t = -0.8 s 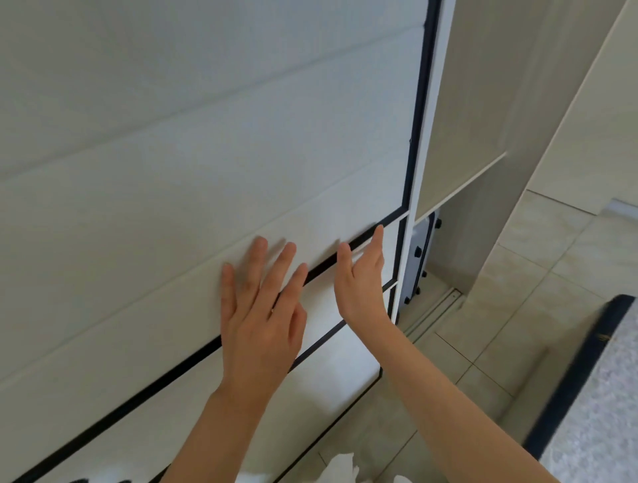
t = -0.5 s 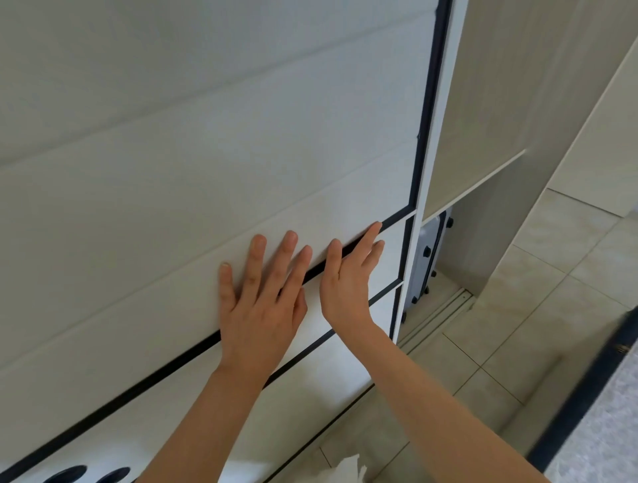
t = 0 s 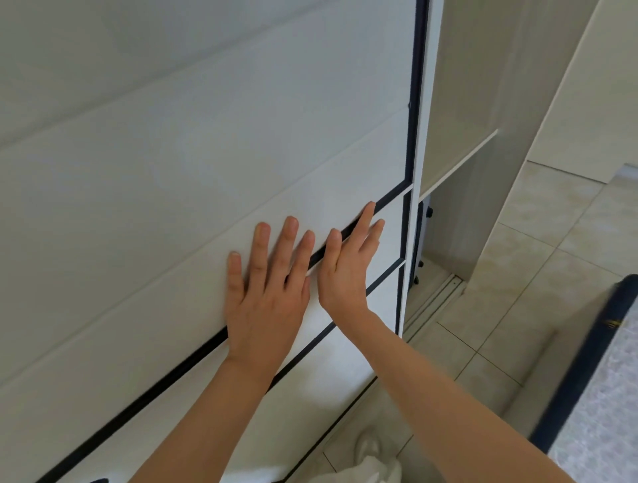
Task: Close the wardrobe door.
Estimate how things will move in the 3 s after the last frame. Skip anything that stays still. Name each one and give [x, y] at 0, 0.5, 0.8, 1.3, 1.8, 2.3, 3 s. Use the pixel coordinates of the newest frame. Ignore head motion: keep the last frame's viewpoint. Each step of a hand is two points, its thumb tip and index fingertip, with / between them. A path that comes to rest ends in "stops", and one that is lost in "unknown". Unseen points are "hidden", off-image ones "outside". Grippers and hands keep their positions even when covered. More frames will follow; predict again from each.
white sliding wardrobe door with black trim: [244, 219] [340, 155] [377, 135] [414, 113] [438, 89] [449, 83] [455, 76]
left hand: [306, 270]/[304, 229] [393, 195]/[408, 161] [418, 175]/[432, 140] [449, 156]/[474, 112] [488, 121]/[505, 84] [505, 109]/[520, 74] [497, 124]/[521, 79]
right hand: [338, 226]/[372, 203] [427, 165]/[448, 144] [464, 135]/[481, 117] [491, 110]/[509, 97] [515, 86]/[530, 74] [525, 81]/[541, 67] [531, 84]/[552, 67]

